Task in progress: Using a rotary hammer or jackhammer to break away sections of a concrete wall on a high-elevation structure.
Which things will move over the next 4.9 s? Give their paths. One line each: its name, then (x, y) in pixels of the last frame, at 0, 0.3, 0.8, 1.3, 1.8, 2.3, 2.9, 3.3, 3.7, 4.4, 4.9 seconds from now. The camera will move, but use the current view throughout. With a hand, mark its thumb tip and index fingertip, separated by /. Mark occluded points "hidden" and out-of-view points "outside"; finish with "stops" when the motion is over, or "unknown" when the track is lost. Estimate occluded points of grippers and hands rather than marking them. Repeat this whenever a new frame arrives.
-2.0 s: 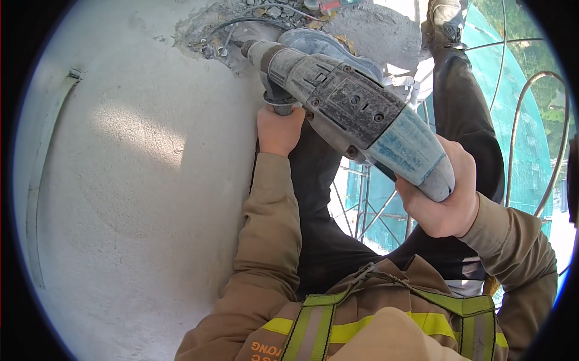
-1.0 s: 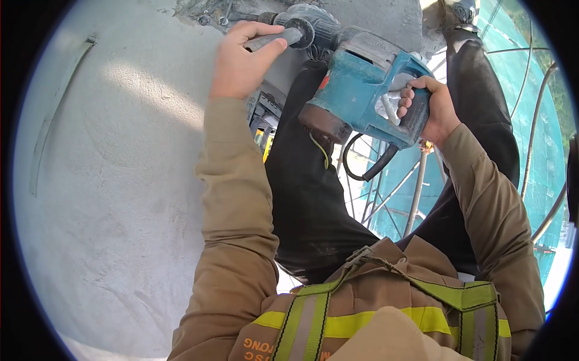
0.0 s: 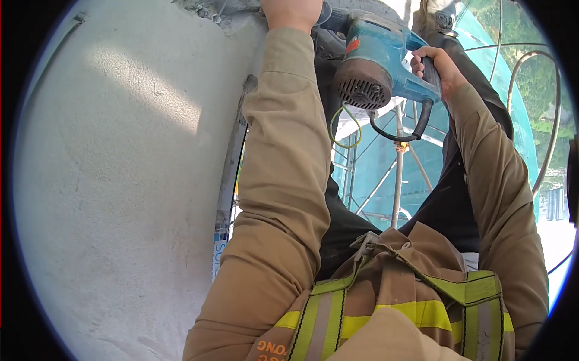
teal and gray rotary hammer: (375, 52) (371, 55) (370, 61) (370, 63) (370, 61) (365, 58) (355, 65) (350, 62) (352, 58) (363, 61) (362, 51)
left hand: outside outside outside/(322, 5) outside outside outside outside/(310, 2) outside/(309, 10) outside/(300, 4) (277, 2)/(278, 19) (267, 52)/(271, 52)
right hand: (414, 54)/(416, 57) (408, 59)/(410, 62) (400, 71)/(401, 75) (404, 73)/(403, 80) (401, 73)/(399, 78) (396, 69)/(396, 74) (387, 72)/(387, 77) (380, 71)/(379, 76) (382, 67)/(385, 68) (403, 68)/(396, 65) (405, 63)/(400, 58)

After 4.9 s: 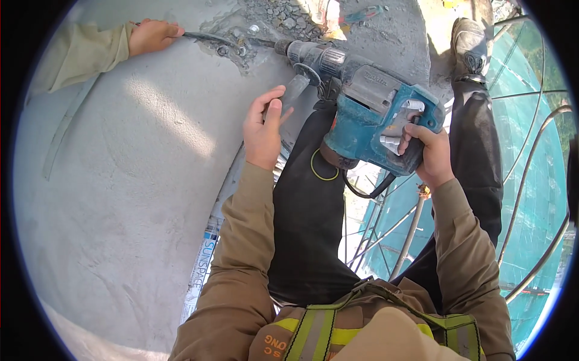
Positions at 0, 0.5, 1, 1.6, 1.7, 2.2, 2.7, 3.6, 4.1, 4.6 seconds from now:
teal and gray rotary hammer: (368, 106) (371, 100) (372, 97) (370, 94) (370, 94) (369, 93) (363, 94) (371, 98) (366, 92) (367, 94)
left hand: (272, 99)/(278, 97) (268, 163)/(275, 154) (249, 148)/(264, 138) stops
right hand: (410, 125)/(408, 118) (412, 119)/(410, 115) (412, 115)/(411, 111) (413, 113)/(413, 111) (413, 113)/(413, 111) (411, 112)/(410, 111) stops

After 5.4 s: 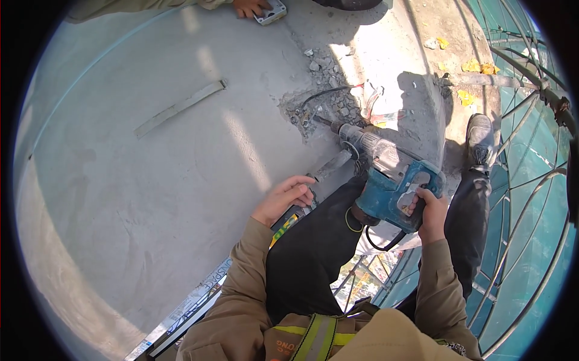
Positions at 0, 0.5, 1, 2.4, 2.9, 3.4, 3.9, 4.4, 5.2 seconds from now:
teal and gray rotary hammer: (387, 173) (387, 173) (388, 173) (376, 190) (372, 193) (370, 187) (369, 188) (365, 190) (364, 191)
left hand: (304, 186)/(313, 183) (303, 184)/(312, 181) (311, 176)/(309, 164) (351, 127)/(351, 141) (338, 127)/(338, 140) (329, 123)/(327, 136) (339, 137)/(337, 151) (330, 149)/(328, 161) (319, 148)/(317, 159)
right hand: (420, 188)/(420, 189) (420, 189)/(420, 188) (419, 187)/(418, 186) (409, 205)/(407, 206) (413, 203)/(412, 205) (409, 201)/(409, 207) (401, 207)/(402, 212) (395, 211)/(394, 214) (397, 207)/(396, 212)

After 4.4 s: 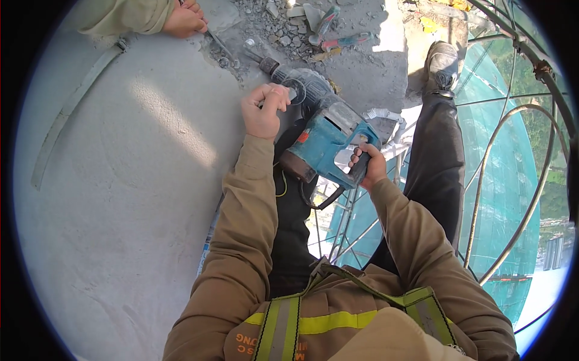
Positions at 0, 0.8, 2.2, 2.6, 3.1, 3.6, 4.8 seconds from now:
teal and gray rotary hammer: (327, 131) (327, 132) (333, 127) (339, 115) (345, 113) (362, 111) (334, 93)
left hand: (278, 91)/(278, 107) (263, 93)/(264, 107) (258, 101)/(260, 113) (257, 100)/(264, 112) (298, 110)/(287, 114) (309, 127)/(302, 136) (299, 117)/(294, 125)
right hand: (361, 145)/(361, 149) (364, 142)/(364, 147) (364, 136)/(365, 140) (379, 128)/(380, 129) (384, 137)/(387, 132) (420, 117)/(424, 114) (418, 95)/(420, 89)

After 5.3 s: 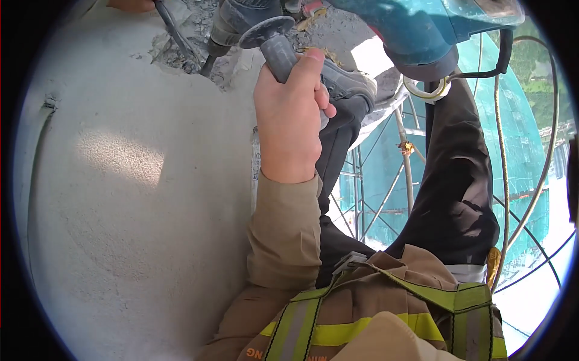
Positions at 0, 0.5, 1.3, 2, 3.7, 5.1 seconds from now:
teal and gray rotary hammer: (385, 16) (400, 19) (341, 32) (292, 100) (381, 53) (351, 84)
left hand: (327, 50)/(318, 61) (297, 44)/(292, 54) (309, 76)/(301, 80) (302, 67)/(288, 72) (330, 85)/(314, 87) (310, 97)/(313, 93)

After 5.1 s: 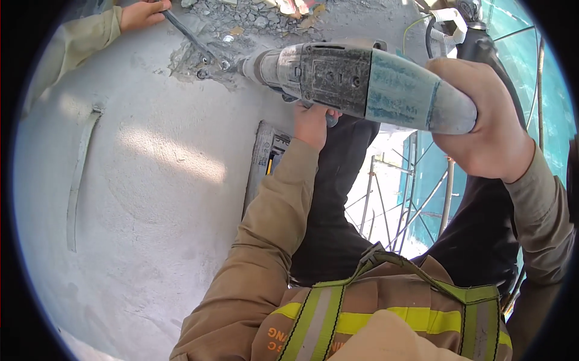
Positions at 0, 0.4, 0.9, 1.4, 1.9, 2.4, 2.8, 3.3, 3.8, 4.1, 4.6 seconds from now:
teal and gray rotary hammer: (344, 83) (373, 87) (377, 83) (380, 82) (380, 87) (372, 82) (378, 79) (381, 78) (394, 66) (391, 53) (394, 61)
left hand: (324, 93)/(329, 89) (314, 125)/(299, 115) (316, 109)/(294, 81) (321, 107)/(300, 76) (307, 115)/(290, 84) (292, 125)/(274, 108) (314, 126)/(298, 112) (308, 98)/(311, 93) (298, 34)/(312, 56) (270, 14)/(292, 40) (283, 15)/(304, 40)
right hand: (434, 121)/(424, 85) (441, 93)/(440, 94) (417, 71)/(418, 76) (421, 71)/(423, 79) (427, 90)/(429, 92) (445, 94)/(439, 88) (429, 79)/(427, 80) (421, 77)/(421, 80) (433, 53)/(436, 57) (432, 38)/(438, 44) (431, 49)/(442, 55)

